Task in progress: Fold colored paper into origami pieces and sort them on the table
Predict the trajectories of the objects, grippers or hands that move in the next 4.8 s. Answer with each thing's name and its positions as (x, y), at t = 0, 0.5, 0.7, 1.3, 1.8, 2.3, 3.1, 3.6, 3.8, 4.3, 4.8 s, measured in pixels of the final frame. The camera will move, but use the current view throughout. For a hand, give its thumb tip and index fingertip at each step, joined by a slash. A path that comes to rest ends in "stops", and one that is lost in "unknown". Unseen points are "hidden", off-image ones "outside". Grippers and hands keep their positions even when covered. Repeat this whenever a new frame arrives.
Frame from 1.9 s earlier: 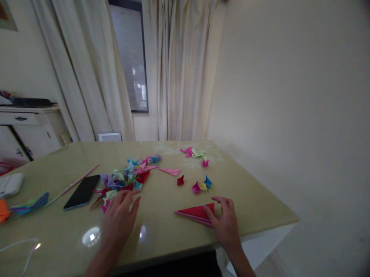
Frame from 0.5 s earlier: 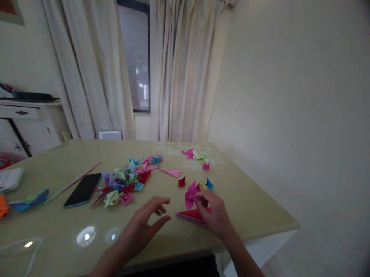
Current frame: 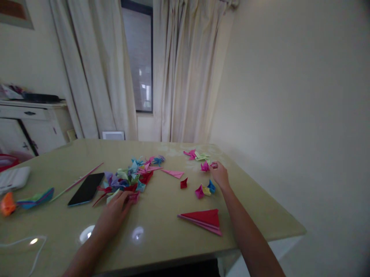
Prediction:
magenta paper crane: (213, 165) (206, 170) stops
small pink paper flower: (134, 198) (179, 194) (197, 176) (218, 189) stops
light blue paper flower: (141, 186) (141, 186) (148, 188) (167, 191) (182, 194) (187, 191) stops
red paper flower: (146, 177) (146, 177) (146, 177) (146, 177) (146, 177) (162, 183) (182, 191) (198, 177) (196, 181) stops
red paper flower: (132, 188) (132, 188) (132, 188) (132, 188) (132, 188) (132, 188) (132, 188) (156, 187) (163, 187) (179, 187) (198, 176)
left hand: (133, 199)/(134, 197) (175, 193)/(178, 194) (166, 181)/(169, 175) (148, 184)/(152, 182) (177, 196)/(179, 200) (160, 180)/(162, 176) (174, 190)/(178, 191) (137, 184)/(137, 183) (144, 185)/(146, 184) (177, 190)/(185, 183) (174, 174)/(178, 169)
right hand: (210, 165)/(210, 164) (180, 193)/(178, 193) (202, 178)/(200, 179) (219, 179)/(219, 182) (184, 194)/(181, 190) (197, 180)/(197, 181) (187, 192)/(185, 188) (201, 177)/(199, 177) (202, 176)/(200, 177) (197, 180)/(195, 177) (201, 177)/(199, 178)

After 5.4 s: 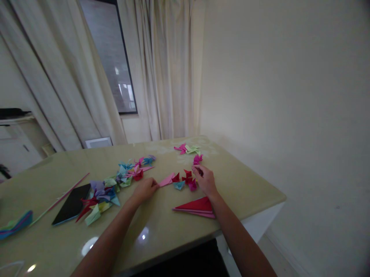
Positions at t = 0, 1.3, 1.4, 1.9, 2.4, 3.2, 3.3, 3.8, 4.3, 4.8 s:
pink folded paper triangle: (166, 181) (194, 184) (198, 191) (197, 204) (195, 202) (182, 203) stops
light pink paper crane: hidden hidden hidden (135, 171) (135, 171) (151, 174) (154, 174) (166, 177) (186, 155) (185, 158)
red paper flower: (138, 175) (138, 175) (138, 175) (138, 175) (144, 179) hidden hidden hidden hidden hidden
left hand: (156, 186)/(155, 188) (180, 194)/(181, 197) (184, 199)/(187, 201) (166, 192)/(168, 193) (141, 180)/(143, 179) (136, 177)/(139, 170) (140, 174)/(141, 169) (166, 189)/(172, 186) (132, 181)/(128, 179) (147, 176)/(149, 173)
right hand: (193, 168)/(191, 169) (197, 188)/(194, 183) (201, 197)/(199, 193) (204, 207)/(200, 204) (203, 205)/(201, 203) (205, 202)/(203, 204) (206, 201)/(205, 204) (168, 176)/(165, 175) (189, 156)/(187, 158) (177, 164)/(176, 161)

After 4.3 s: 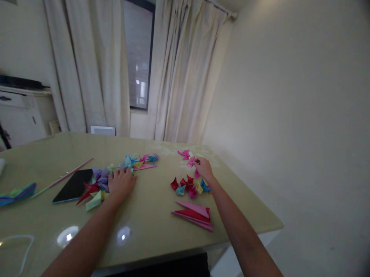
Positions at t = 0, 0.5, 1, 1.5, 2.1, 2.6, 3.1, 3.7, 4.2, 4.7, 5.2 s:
light pink paper crane: (191, 162) (191, 164) (191, 167) (190, 171) stops
light green paper flower: hidden (154, 171) (175, 169) (196, 181) stops
light blue paper crane: hidden hidden hidden (145, 176) (166, 175) (180, 168) (184, 166) stops
lavender paper crane: hidden hidden hidden (108, 177) (108, 177) (125, 176) (142, 174) (152, 174) (204, 168) (209, 174) (209, 174)
dark blue paper flower: hidden hidden hidden hidden hidden hidden (148, 174) (147, 175) (146, 176) (153, 175) (168, 180)
left hand: (136, 176)/(131, 172) (152, 174)/(154, 171) (138, 173)/(136, 165) (138, 176)/(140, 177) (154, 176)/(157, 168) (119, 174)/(121, 173) (146, 166)/(148, 165) (151, 166)/(153, 162) (144, 178)/(147, 174) (153, 177)/(154, 171) (164, 180)/(167, 174)
right hand: (195, 163)/(192, 164) (182, 168)/(181, 166) (181, 170)/(180, 173) (199, 174)/(198, 176) (168, 174)/(167, 176) (184, 161)/(184, 163) (158, 172)/(158, 171) (151, 176)/(152, 171) (205, 166)/(206, 167) (210, 168)/(211, 169) (172, 177)/(171, 179)

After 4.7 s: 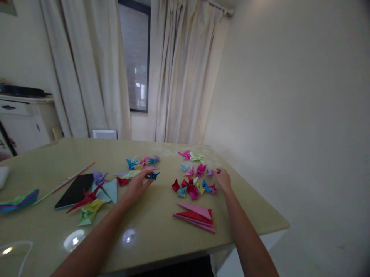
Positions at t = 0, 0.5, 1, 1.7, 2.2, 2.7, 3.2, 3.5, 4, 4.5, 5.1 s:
dark blue paper flower: (153, 176) (168, 181) (169, 184) (167, 192) stops
light green paper crane: (132, 174) (132, 174) (141, 177) (153, 177) (159, 176) (192, 157) (194, 159) stops
red paper flower: (123, 182) (123, 182) (123, 182) (123, 182) (123, 182) (133, 180) (141, 178) (145, 177) (170, 166) (220, 178) (217, 187)
lavender folded paper triangle: hidden hidden hidden (127, 176) (127, 176) (127, 176) (127, 176) (127, 176) (136, 178) (140, 179) (144, 166)
left hand: (153, 179)/(154, 172) (164, 182)/(167, 175) (138, 180)/(141, 173) (151, 167)/(158, 168) (147, 165)/(157, 166) (138, 180)/(142, 179) (147, 179)/(145, 174) (158, 177)/(155, 171) (144, 174)/(146, 169) (141, 182)/(135, 180) (142, 168)/(140, 170)
right hand: (211, 167)/(212, 169) (172, 178)/(171, 180) (175, 180)/(173, 183) (155, 178)/(154, 173) (161, 177)/(161, 174) (194, 157)/(194, 158) (188, 160)/(187, 158) (158, 178)/(155, 173) (177, 168)/(175, 168) (222, 180)/(221, 181) (179, 179)/(178, 179)

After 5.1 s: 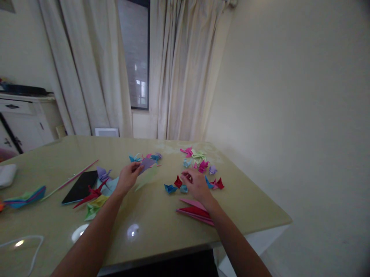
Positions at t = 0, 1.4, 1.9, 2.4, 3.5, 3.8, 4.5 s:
lavender folded paper triangle: (147, 163) (197, 207) (192, 211) stops
light green folded paper triangle: (147, 178) (155, 177) (177, 185) (196, 202) (188, 203) (193, 202) (194, 202)
lavender paper crane: (103, 174) (103, 174) (103, 174) hidden (136, 159) (173, 184) (184, 167)
left hand: (145, 165)/(143, 167) (149, 180)/(148, 183) (170, 179)/(169, 188) (117, 178)/(118, 177) (137, 160)/(132, 152) (170, 183)/(173, 171) (151, 174)/(148, 168)
right hand: (182, 175)/(180, 175) (206, 200)/(210, 198) (180, 183)/(180, 183) (204, 190)/(205, 191) (197, 199)/(194, 201) (194, 201)/(194, 191) (185, 168)/(184, 168)

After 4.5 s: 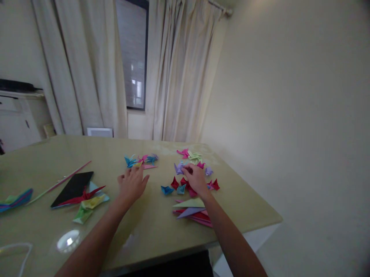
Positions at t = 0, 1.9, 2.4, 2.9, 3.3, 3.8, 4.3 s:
lavender folded paper triangle: (190, 212) hidden (200, 204) (196, 196) (194, 195) hidden hidden
light green folded paper triangle: (191, 203) hidden hidden (199, 202) hidden hidden hidden
light blue folded paper triangle: hidden (202, 203) (201, 196) (203, 201) (204, 206) (206, 211) (206, 213)
stack of red and pink paper triangles: (201, 219) (205, 216) (203, 214) (202, 212) (200, 212) (198, 223) hidden
left hand: (147, 175)/(144, 169) (190, 212)/(186, 201) (189, 206)/(186, 202) (186, 201)/(186, 204) (184, 202)/(187, 198) (190, 222)/(191, 208) (190, 222)/(190, 214)

